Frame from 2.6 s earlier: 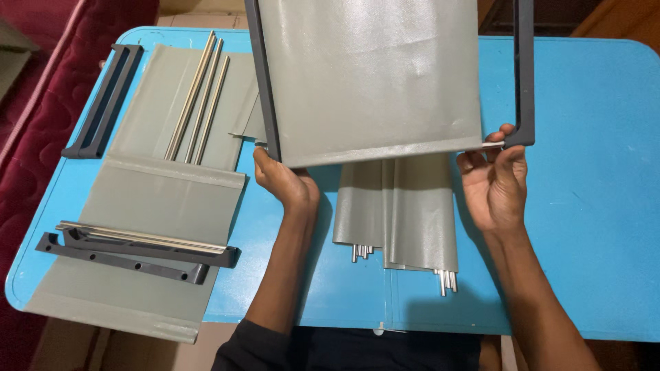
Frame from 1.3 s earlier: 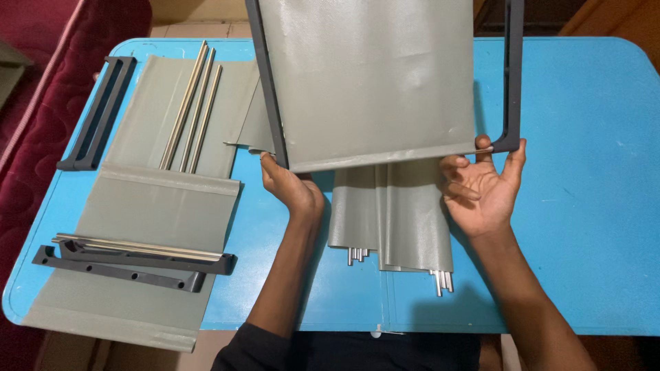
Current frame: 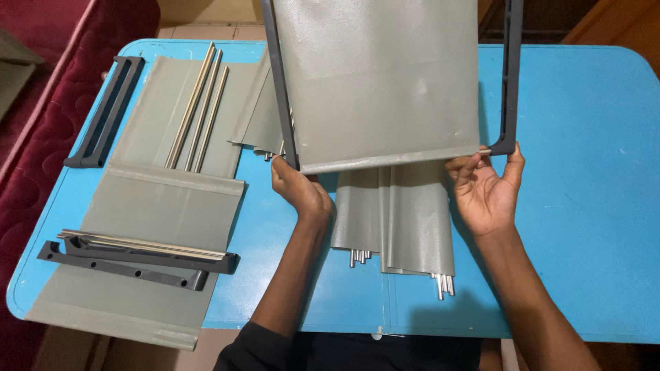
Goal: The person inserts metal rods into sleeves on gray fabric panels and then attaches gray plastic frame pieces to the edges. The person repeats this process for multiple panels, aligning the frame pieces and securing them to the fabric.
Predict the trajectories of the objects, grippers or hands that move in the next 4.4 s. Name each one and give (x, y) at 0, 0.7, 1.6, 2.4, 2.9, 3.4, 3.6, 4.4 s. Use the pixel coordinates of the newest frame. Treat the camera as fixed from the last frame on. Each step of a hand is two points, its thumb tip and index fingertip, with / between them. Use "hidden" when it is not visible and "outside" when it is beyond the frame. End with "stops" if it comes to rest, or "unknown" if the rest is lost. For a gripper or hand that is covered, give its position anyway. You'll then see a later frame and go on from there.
gray fabric panel with rods and plastic frame pieces: (388, 70) (427, 99) (369, 241) (364, 309) (366, 315) (366, 320) (360, 316) (353, 230)
left hand: (278, 157)/(292, 165) (278, 138)/(293, 159) (402, 130)/(386, 109) (451, 198)/(438, 199) (455, 216)/(431, 222) (441, 218)/(424, 230) (436, 214)/(418, 227) (443, 140)/(445, 104)
right hand: (515, 143)/(484, 152) (535, 129)/(512, 141) (489, 179)/(476, 206) (473, 192)/(449, 210) (482, 192)/(467, 226) (464, 196)/(459, 231) (459, 196)/(450, 229) (486, 217)/(472, 239)

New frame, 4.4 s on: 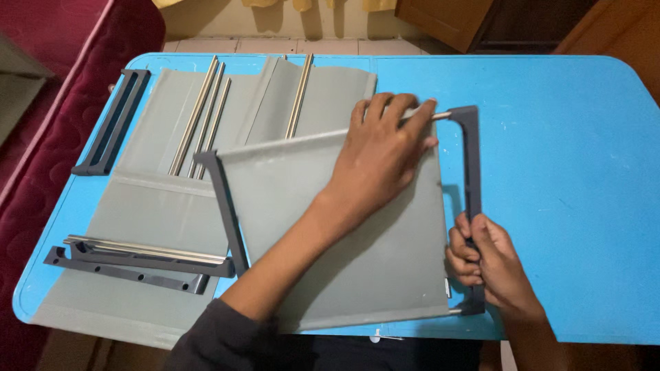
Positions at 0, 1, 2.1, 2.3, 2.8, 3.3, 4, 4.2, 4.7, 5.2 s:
gray fabric panel with rods and plastic frame pieces: (349, 229) (379, 143) (397, 126) (395, 125) (387, 120) (400, 129) (397, 181) (402, 178) (428, 147) (425, 154)
left hand: (431, 141)/(431, 108) (329, 216)/(354, 213) (321, 181)/(350, 170) (321, 180)/(351, 174) (323, 184)/(358, 174) (320, 179)/(355, 176) (305, 176)/(330, 178) (308, 178)/(325, 167) (335, 197)/(330, 180) (330, 203)/(333, 202)
right hand: (478, 215)/(465, 237) (508, 180)/(480, 199) (473, 209)/(446, 233) (471, 211)/(444, 234) (474, 215)/(444, 236) (469, 227)/(442, 231) (507, 215)/(489, 201) (505, 219)/(491, 203) (521, 211)/(513, 204) (520, 220)/(515, 225)

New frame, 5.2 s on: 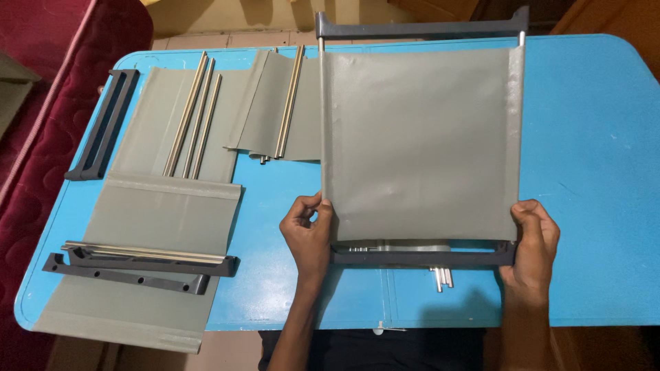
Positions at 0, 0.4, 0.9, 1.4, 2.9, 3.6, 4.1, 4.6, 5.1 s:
gray fabric panel with rods and plastic frame pieces: (421, 144) (416, 140) (427, 140) (429, 140) (384, 287) (406, 278) (402, 275) (405, 272) (418, 261)
left hand: (326, 198)/(329, 197) (329, 194)/(328, 185) (319, 192)/(325, 180) (299, 196)/(308, 189) (312, 205)/(312, 204) (312, 192)/(315, 192) (308, 188)/(312, 193) (311, 183)/(313, 192) (306, 183)/(321, 180)
right hand: (518, 207)/(514, 212) (511, 199)/(503, 181) (521, 203)/(510, 196) (539, 204)/(495, 199) (450, 164)/(460, 196) (487, 165)/(485, 183) (474, 179)/(476, 184) (480, 173)/(480, 181) (502, 167)/(500, 172)

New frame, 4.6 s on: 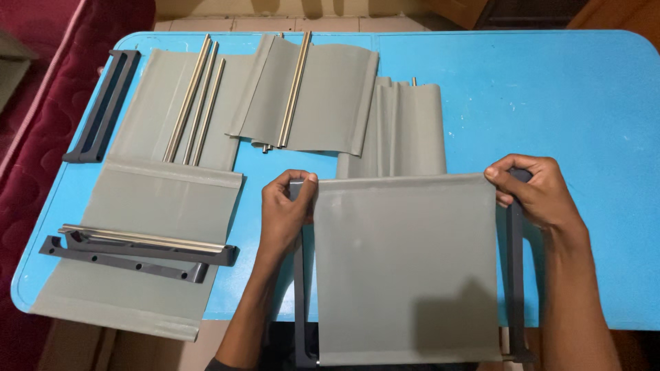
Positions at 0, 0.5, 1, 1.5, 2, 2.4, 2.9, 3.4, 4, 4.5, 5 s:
gray fabric panel with rods and plastic frame pieces: (407, 268) (420, 257) (431, 218) (420, 210) (364, 141) (374, 142) (565, 88) (601, 124) (579, 123) stops
gray fabric panel with sleeves: (412, 132) (412, 132) (412, 132) (412, 132) (412, 132) (412, 132) (412, 132) (412, 132) (412, 132) (412, 132) (419, 171)
left hand: (314, 176)/(316, 185) (309, 176)/(324, 173) (332, 196)/(335, 186) (320, 188)/(325, 174) (257, 158)/(269, 145) (276, 158)/(277, 141) (342, 183)/(327, 155) (444, 204)/(440, 177) (456, 202)/(454, 180) (394, 171)/(391, 154) (349, 178)/(332, 166)
right hand: (487, 169)/(487, 178) (509, 164)/(507, 169) (546, 133)/(535, 142) (549, 129)/(529, 134) (475, 164)/(460, 171) (486, 166)/(475, 177) (591, 172)/(578, 174) (563, 182)/(555, 181) (549, 188)/(521, 196) (476, 192)/(470, 198) (423, 168)/(432, 140)

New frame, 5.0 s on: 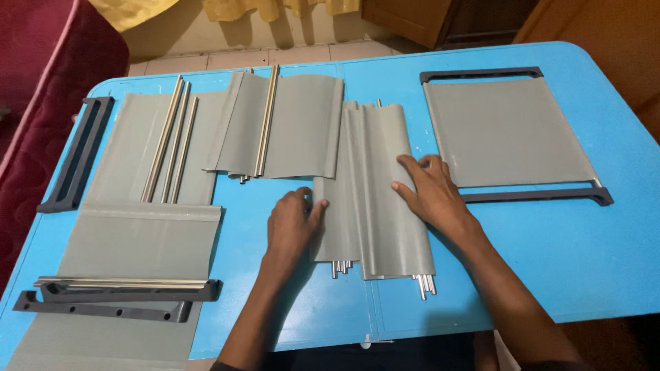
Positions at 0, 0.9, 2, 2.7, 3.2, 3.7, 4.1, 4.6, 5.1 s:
gray fabric panel with sleeves: (389, 191) (430, 203) (423, 199) (430, 199) (425, 199) (411, 213) (410, 214) (407, 216) (411, 199)
metal rod: hidden hidden hidden (420, 207) (420, 207) (400, 208) (403, 207) (411, 206) (403, 196)
left hand: (325, 202)/(308, 191) (352, 216)/(338, 197) (396, 222)/(380, 233) (376, 211)/(368, 214) (367, 221)/(361, 212) (350, 232)/(345, 222) (360, 241)/(341, 212) (374, 289)/(361, 241) (371, 279)/(366, 244)
right hand: (395, 186)/(400, 159) (445, 199)/(451, 185) (422, 206)/(429, 208) (506, 194)/(508, 194) (403, 203)/(420, 195) (394, 206)/(411, 208) (399, 205)/(412, 212) (406, 197)/(410, 200) (400, 194)/(397, 174)

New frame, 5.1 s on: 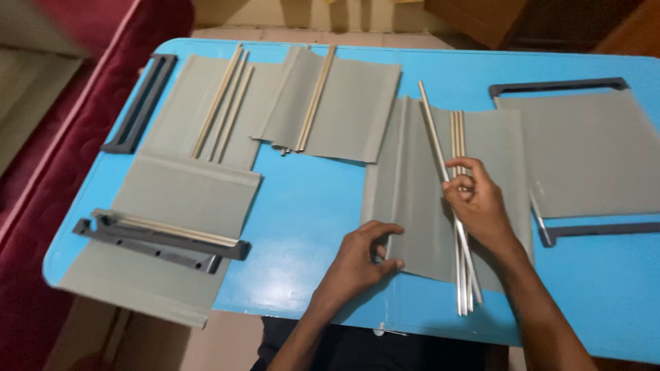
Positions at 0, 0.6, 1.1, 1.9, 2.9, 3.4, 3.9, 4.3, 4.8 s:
gray fabric panel with sleeves: (456, 196) (446, 187) (442, 184) (450, 183) (451, 161) (457, 161) (456, 164) (450, 158) (450, 162)
metal rod: (450, 191) (449, 196) (450, 233) (552, 231) (476, 199) (495, 210) (481, 195) (469, 174) (469, 176)
left hand: (403, 267)/(404, 231) (381, 232)/(379, 199) (397, 246)/(386, 198) (391, 228)/(402, 196) (402, 198)/(400, 177) (397, 190)/(396, 170) (387, 205)/(387, 188) (392, 208)/(391, 190) (393, 210)/(393, 192)
right hand: (447, 188)/(448, 167) (441, 198)/(442, 186) (442, 225)/(447, 176) (517, 218)/(489, 200) (487, 187)/(461, 208) (501, 177)/(486, 198) (479, 174)/(478, 194) (443, 151)/(458, 169) (440, 157)/(458, 166)

